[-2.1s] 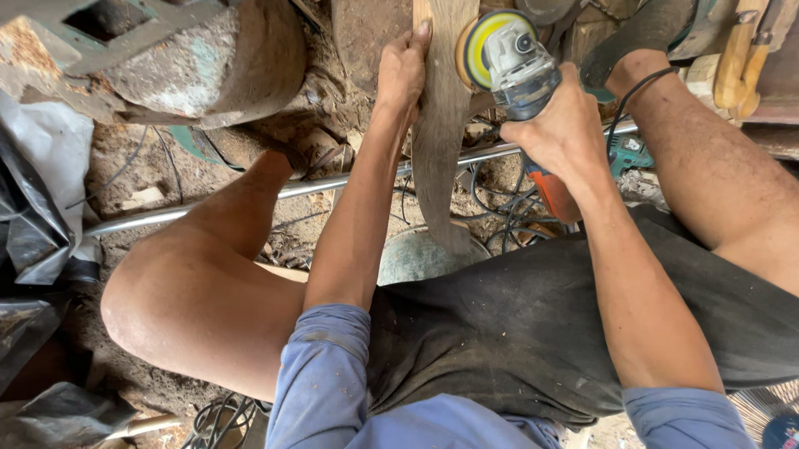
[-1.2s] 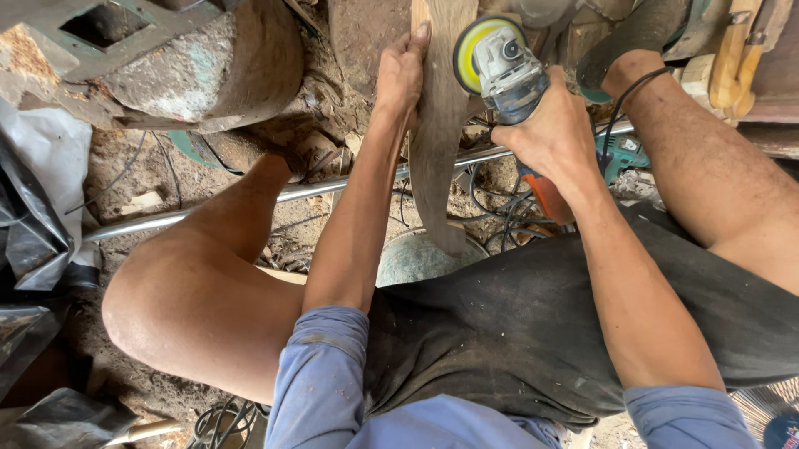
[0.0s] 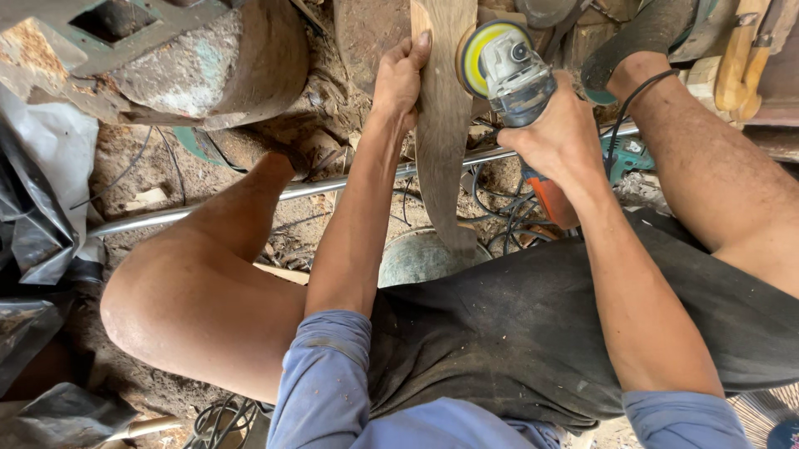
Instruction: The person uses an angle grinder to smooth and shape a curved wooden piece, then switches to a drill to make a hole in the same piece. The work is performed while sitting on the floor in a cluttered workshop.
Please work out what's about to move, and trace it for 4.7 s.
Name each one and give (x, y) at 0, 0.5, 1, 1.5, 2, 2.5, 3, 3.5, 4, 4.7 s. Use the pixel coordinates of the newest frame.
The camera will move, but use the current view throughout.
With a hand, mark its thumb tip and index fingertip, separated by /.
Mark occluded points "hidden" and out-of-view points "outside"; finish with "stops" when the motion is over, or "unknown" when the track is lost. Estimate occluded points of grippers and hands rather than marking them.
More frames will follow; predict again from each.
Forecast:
left hand: (424, 34)/(436, 43) (425, 42)/(439, 48) (424, 42)/(440, 49) (425, 43)/(440, 48) (419, 38)/(433, 45) (421, 35)/(431, 40) (420, 35)/(430, 40) (422, 34)/(436, 44) (424, 37)/(434, 45) (424, 37)/(417, 41)

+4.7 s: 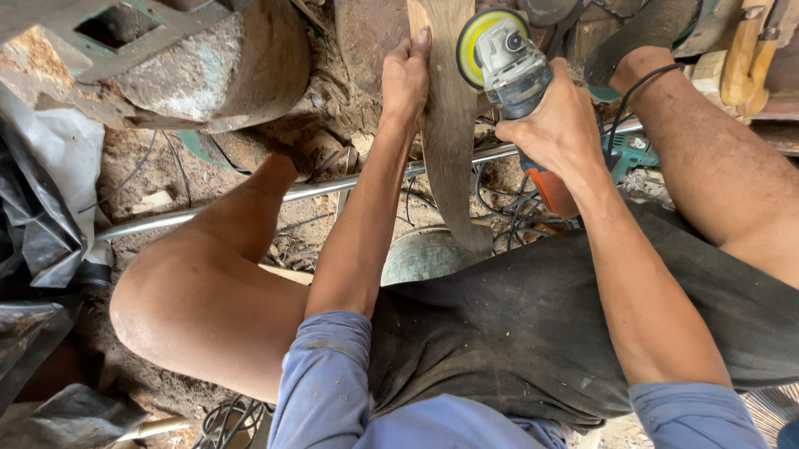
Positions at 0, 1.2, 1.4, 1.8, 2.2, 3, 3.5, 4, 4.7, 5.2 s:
curved wooden piece: (449, 100) (442, 104) (428, 110) (444, 106) (444, 100) (446, 99) (446, 101) (443, 96) (436, 103) (443, 92)
angle grinder with yellow disc: (522, 95) (523, 99) (594, 73) (551, 98) (518, 102) (527, 99) (539, 90) (520, 103) (570, 83) (522, 105)
left hand: (423, 33)/(415, 38) (418, 40)/(430, 44) (419, 51)/(428, 48) (425, 42)/(434, 47) (424, 39)/(429, 42) (424, 40)/(432, 44) (425, 37)/(433, 44) (424, 32)/(436, 39) (421, 41)/(434, 35) (424, 33)/(428, 33)
right hand: (503, 130)/(538, 83) (502, 133)/(539, 84) (553, 112)/(577, 63) (523, 128)/(561, 85) (500, 135)/(540, 87) (508, 136)/(548, 83) (514, 127)/(553, 79) (503, 138)/(540, 88) (539, 113)/(584, 64) (505, 139)/(548, 92)

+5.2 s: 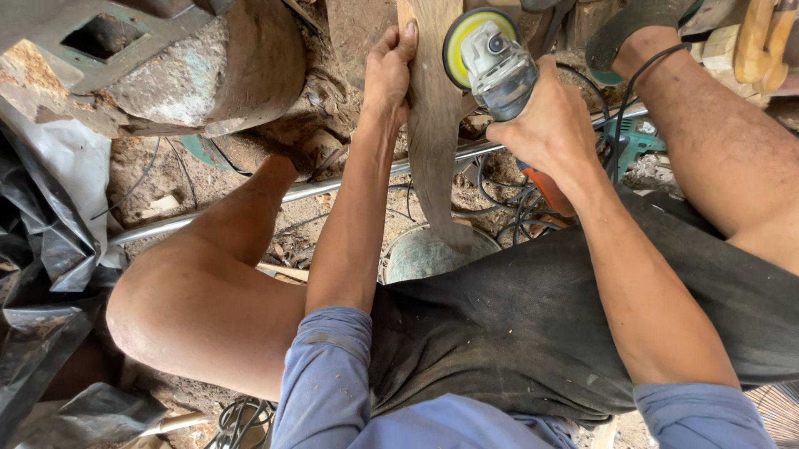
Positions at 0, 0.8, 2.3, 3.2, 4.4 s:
curved wooden piece: (433, 87) (435, 95) (421, 97) (425, 93) (392, 14)
angle grinder with yellow disc: (509, 95) (531, 91) (532, 82) (509, 89) (651, 53)
left hand: (409, 30)/(415, 29) (408, 28)/(420, 33) (391, 34)/(407, 40) (399, 32)/(411, 38) outside
right hand: (494, 131)/(535, 80) (508, 126)/(542, 73) (506, 123)/(539, 72) (488, 123)/(525, 73) (603, 61)/(622, 43)

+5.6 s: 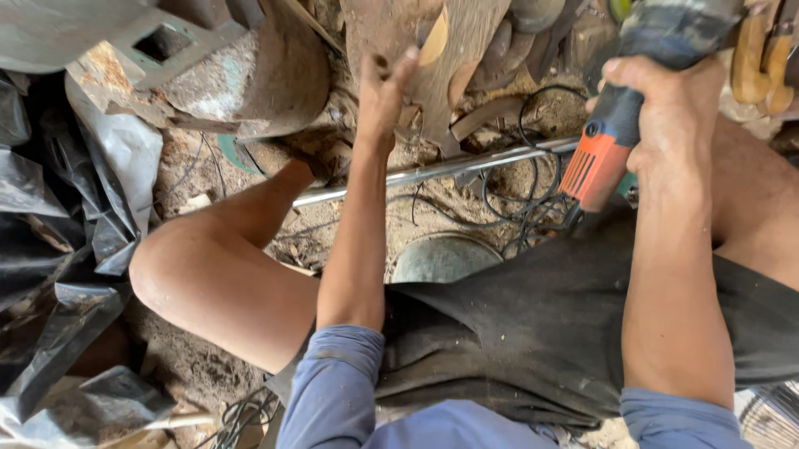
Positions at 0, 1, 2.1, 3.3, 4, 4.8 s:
curved wooden piece: (456, 37) (448, 34) (449, 34) (450, 34) (453, 31) outside
angle grinder with yellow disc: (649, 62) (557, 95) (519, 101) (531, 99) (534, 89) (744, 36)
left hand: (413, 55)/(394, 55) (421, 78)/(429, 67) (444, 80)/(436, 60) (435, 74)/(434, 64) (444, 79)/(438, 62) (634, 214)/(678, 138)
right hand: (618, 64)/(632, 48) (519, 122)/(534, 90) (495, 131)/(523, 89) (507, 132)/(544, 88) (510, 123)/(536, 88) (736, 14)/(710, 13)

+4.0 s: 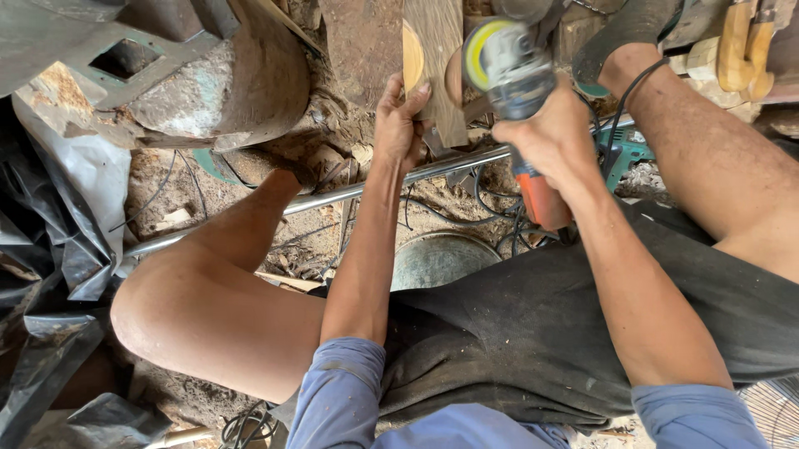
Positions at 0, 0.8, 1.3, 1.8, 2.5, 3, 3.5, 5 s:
curved wooden piece: (434, 35) outside stops
angle grinder with yellow disc: (523, 96) (746, 50) outside outside outside hidden hidden outside
teal electric drill: (624, 142) (624, 142) (624, 142) (624, 142) (624, 142) (624, 142) (624, 142) (590, 137)
left hand: (428, 87)/(422, 68) (636, 228)/(681, 155) outside outside outside/(789, 43) outside/(776, 31) outside/(782, 34) outside
right hand: (501, 132)/(525, 94) (731, 22)/(703, 19) outside outside outside unknown

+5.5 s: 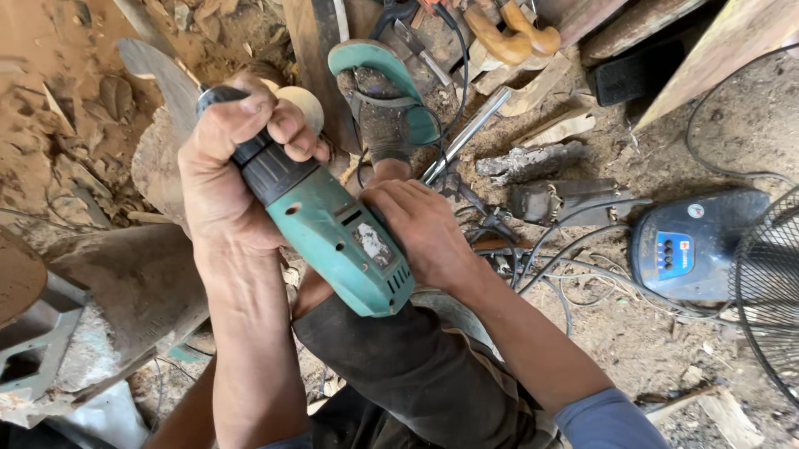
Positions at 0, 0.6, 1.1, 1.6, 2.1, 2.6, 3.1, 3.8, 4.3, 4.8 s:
teal electric drill: (312, 215) (331, 227) (370, 193) (384, 213) (365, 195) (363, 203) (401, 250) (360, 184) (329, 188) (332, 178)
black power cord: (489, 234) (489, 234) (489, 234) (473, 234) (470, 228) (546, 246) (520, 287) (546, 284) (519, 254) (488, 219)
left hand: (250, 104)/(253, 100) (262, 120)/(271, 130) (344, 151)/(344, 172) (360, 147)/(360, 164) (358, 143)/(348, 166) (330, 149)/(327, 169) (406, 216)/(400, 202) (317, 136)/(316, 175) (277, 141)/(273, 162) (290, 132)/(286, 175)
right hand: (370, 241)/(364, 195) (401, 231)/(421, 164) (509, 249)/(510, 241) (435, 196)/(437, 184) (505, 220)/(484, 203) (582, 185)/(583, 177) (491, 235)/(492, 210) (574, 217)/(568, 205) unknown

